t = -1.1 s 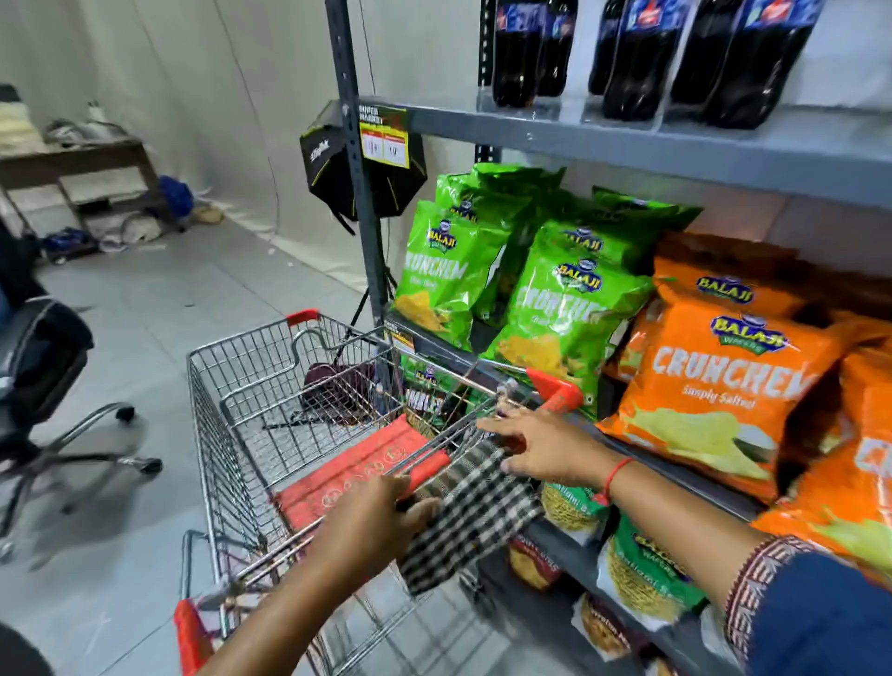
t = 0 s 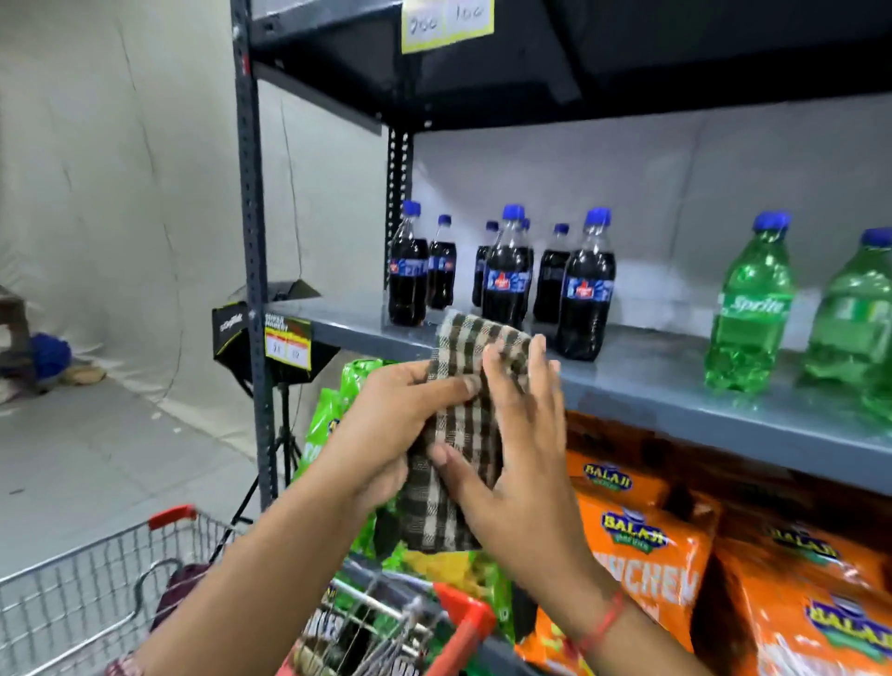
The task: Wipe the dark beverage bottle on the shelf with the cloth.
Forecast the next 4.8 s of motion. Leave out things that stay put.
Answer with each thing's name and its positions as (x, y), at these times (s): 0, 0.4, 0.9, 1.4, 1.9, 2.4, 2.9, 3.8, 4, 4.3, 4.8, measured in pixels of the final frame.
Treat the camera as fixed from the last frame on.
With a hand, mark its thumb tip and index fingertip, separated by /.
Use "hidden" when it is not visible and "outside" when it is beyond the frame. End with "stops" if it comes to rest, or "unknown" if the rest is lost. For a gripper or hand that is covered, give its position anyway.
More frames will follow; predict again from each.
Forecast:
checkered cloth: (460, 425) (478, 295) (497, 280) (502, 280) (506, 279) (509, 298) (523, 350) (585, 300) stops
left hand: (482, 381)/(494, 386) (450, 200)/(469, 229) (527, 202)/(531, 219) (526, 204)/(531, 220) (530, 205)/(535, 222) (528, 202)/(536, 221) (539, 173)/(535, 191) (616, 204)/(617, 219) stops
right hand: (431, 432)/(484, 336) (496, 281)/(503, 228) (468, 291)/(518, 231) (474, 300)/(498, 235) (482, 291)/(500, 228) (506, 332)/(495, 284) (540, 351)/(508, 325) (565, 318)/(570, 254) (559, 314)/(572, 249) (554, 314)/(573, 248) (610, 346)/(570, 272)

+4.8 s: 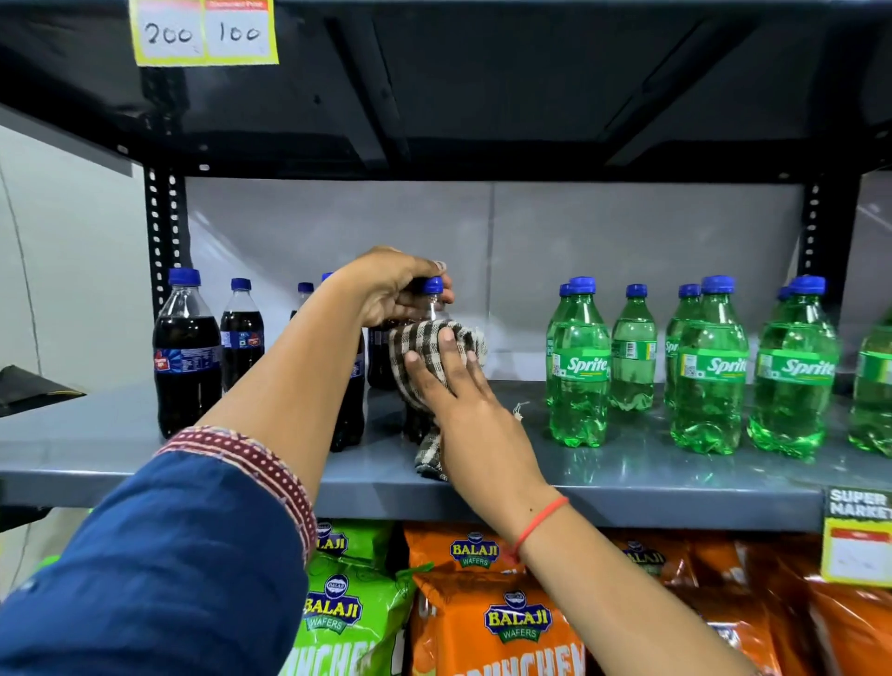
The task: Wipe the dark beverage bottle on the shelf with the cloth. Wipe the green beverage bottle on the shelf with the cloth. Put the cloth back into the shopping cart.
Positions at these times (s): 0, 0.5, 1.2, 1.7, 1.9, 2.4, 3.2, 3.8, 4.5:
checkered cloth: (432, 379) (573, 368) (589, 371) (588, 380) (585, 368) (584, 362) (616, 440) outside outside
left hand: (445, 268)/(448, 285) (548, 184)/(540, 218) (595, 278)/(604, 283) (594, 277)/(603, 281) (595, 278)/(606, 282) (596, 278)/(604, 283) (606, 291)/(587, 326) outside outside
right hand: (466, 426)/(411, 348) (633, 412)/(550, 356) (598, 403)/(571, 361) (579, 422)/(552, 380) (579, 407)/(555, 364) (583, 403)/(557, 364) (606, 452)/(568, 394) outside outside

